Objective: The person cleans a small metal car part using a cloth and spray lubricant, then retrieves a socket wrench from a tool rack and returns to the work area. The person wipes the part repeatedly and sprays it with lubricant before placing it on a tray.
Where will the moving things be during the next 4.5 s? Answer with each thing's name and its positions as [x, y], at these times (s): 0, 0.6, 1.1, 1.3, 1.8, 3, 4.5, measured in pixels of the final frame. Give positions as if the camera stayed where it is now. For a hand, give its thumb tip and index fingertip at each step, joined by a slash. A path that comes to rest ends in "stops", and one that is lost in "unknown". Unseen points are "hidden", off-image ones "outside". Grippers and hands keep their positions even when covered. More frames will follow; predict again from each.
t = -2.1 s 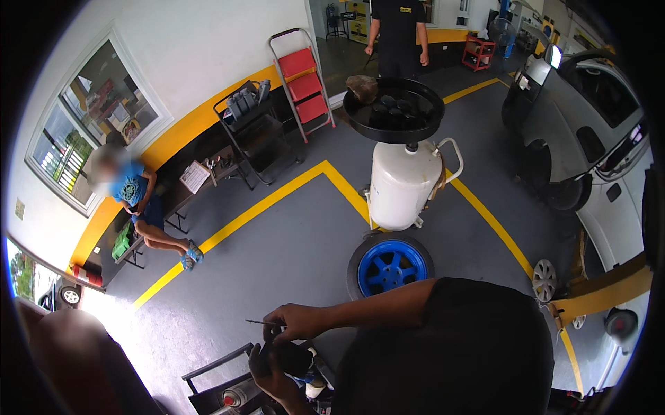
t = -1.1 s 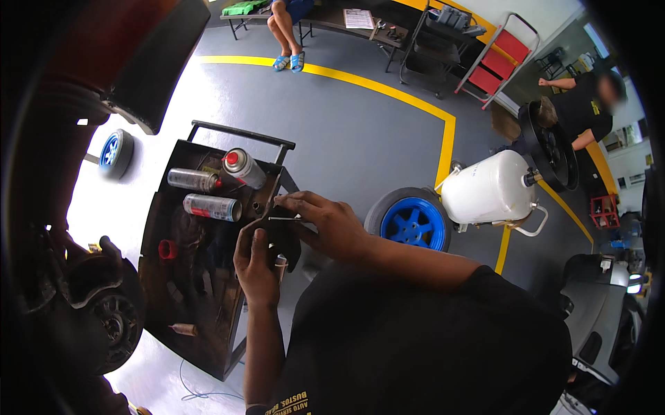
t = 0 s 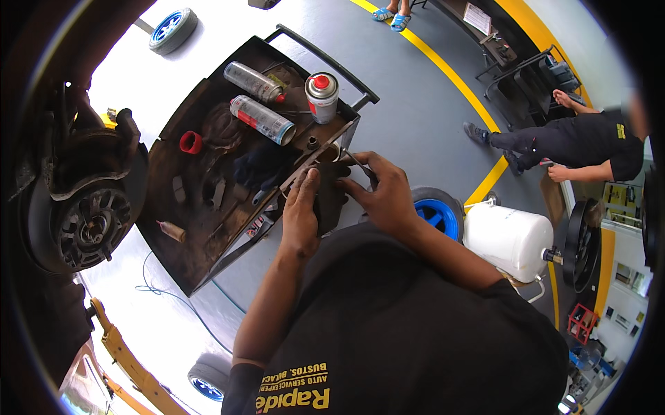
dark sandpaper sheet: [328, 195] [319, 221] [317, 217] [315, 217] [315, 186] [301, 205] [321, 222]
thin metal rod tool: [359, 164] [338, 169] [331, 173] [330, 169] [345, 127] [323, 192] [306, 212]
left hand: [307, 172]/[326, 165] [312, 194]/[292, 171] [306, 202]/[288, 171] [308, 198]/[290, 166] [277, 210]/[282, 193] [280, 206]/[291, 209] [298, 216]/[303, 214]
right hand: [342, 182]/[350, 160] [328, 196]/[327, 186] [335, 195]/[334, 177] [330, 193]/[327, 172] [327, 160]/[334, 152] [311, 213]/[319, 197] [311, 219]/[303, 206]

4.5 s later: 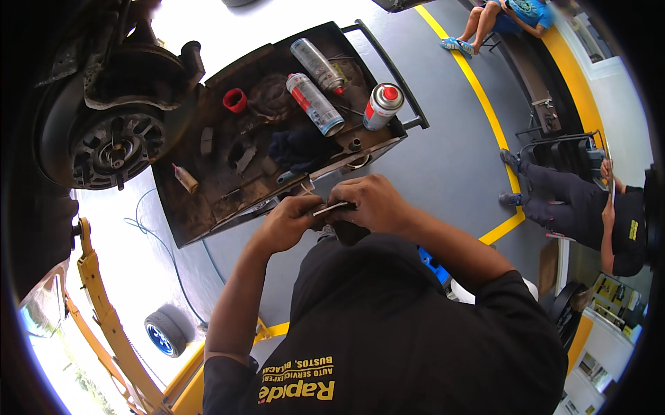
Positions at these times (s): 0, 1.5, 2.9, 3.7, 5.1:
dark sandpaper sheet: [348, 224] [352, 94] hidden [350, 97] [350, 97]
thin metal rod tool: [332, 209] hidden hidden [337, 166] [322, 169]
small sandpaper strip: hidden [280, 131] [347, 153] [322, 165] [303, 168]
left hand: [322, 210]/[327, 209] [282, 140]/[294, 129] [341, 160]/[345, 154] [324, 177]/[329, 167] [306, 181]/[306, 168]
right hand: [335, 217]/[332, 202] [308, 109]/[315, 101] [359, 168]/[358, 148] [344, 175]/[341, 163] [327, 180]/[324, 161]

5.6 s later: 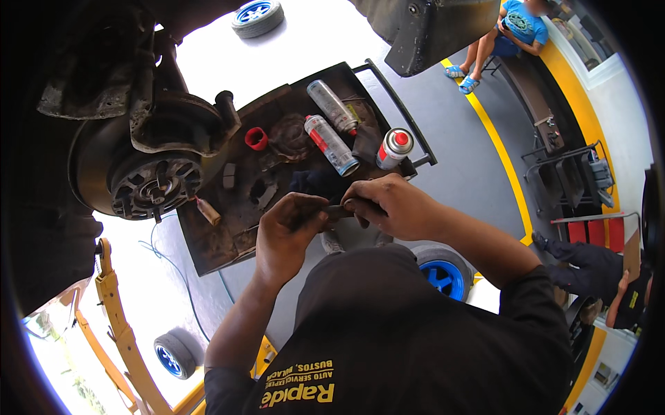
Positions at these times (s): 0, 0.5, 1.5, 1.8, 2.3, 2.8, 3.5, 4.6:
thin metal rod tool: [337, 207] [341, 221] [374, 224] [389, 218] hidden hidden [347, 222] [291, 131]
small sandpaper strip: [324, 211] [333, 222] hidden hidden hidden hidden [338, 224] [287, 135]
left hand: [325, 214]/[323, 202] [339, 225]/[341, 212] [368, 223]/[364, 218] [378, 223]/[379, 215] [387, 220]/[382, 215] [393, 223]/[390, 216] [335, 232]/[339, 222] [290, 141]/[285, 136]
right hand: [351, 210]/[349, 203] [359, 224]/[358, 217] [384, 230]/[381, 219] [395, 223]/[392, 216] [401, 223]/[398, 212] [405, 221]/[402, 212] [355, 228]/[348, 223] [303, 133]/[295, 130]

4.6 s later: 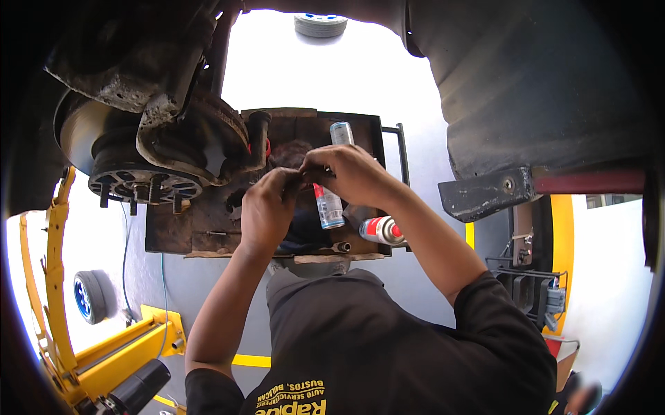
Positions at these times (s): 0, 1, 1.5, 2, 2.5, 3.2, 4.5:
thin metal rod tool: [303, 174] [260, 103] [246, 91] [246, 96] [246, 101] hidden hidden
left hand: [298, 184]/[296, 177] [277, 233]/[277, 226] [313, 212]/[306, 206] [248, 109]/[239, 105] [248, 116]/[237, 111] [251, 115]/[241, 106] [251, 106]/[247, 90]
right hand: [314, 182]/[308, 175] [269, 96]/[263, 91] [256, 87]/[248, 86] [251, 92]/[242, 89] [252, 95]/[244, 92] [239, 99]/[226, 97] [241, 77]/[230, 73]

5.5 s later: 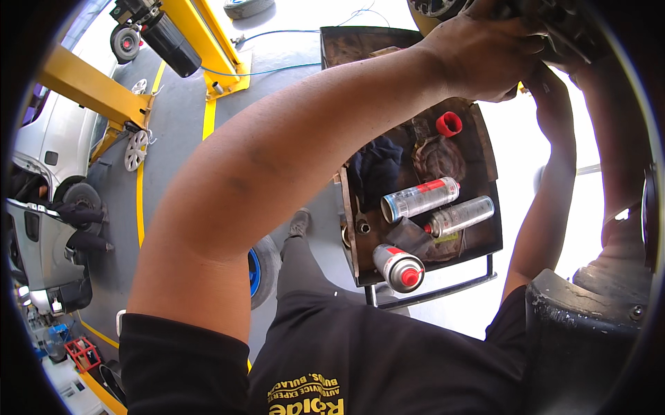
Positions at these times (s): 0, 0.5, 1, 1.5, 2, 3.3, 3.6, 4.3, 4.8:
left hand: [519, 68]/[545, 60] [511, 53]/[566, 46] [506, 54]/[565, 46] [509, 54]/[556, 42] [517, 65]/[551, 53] [518, 61]/[564, 48] [518, 62]/[571, 55] stops

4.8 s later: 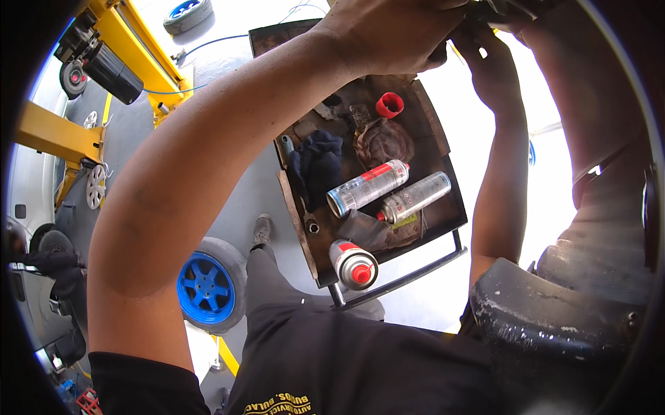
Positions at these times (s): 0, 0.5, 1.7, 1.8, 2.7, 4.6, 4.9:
thin metal rod tool: hidden hidden [385, 144] [427, 117] [454, 40] [394, 123] [365, 134]
left hand: [447, 28]/[504, 7] [445, 27]/[493, 8] [348, 160]/[355, 138] [343, 155]/[348, 136] [353, 164]/[351, 165] [378, 145]/[375, 143] [370, 142]/[363, 143]
right hand: [459, 36]/[454, 26] [459, 36]/[453, 27] [408, 146]/[411, 135] [447, 121]/[444, 110] [456, 46]/[452, 37] [419, 121]/[419, 118] [383, 137]/[386, 130]

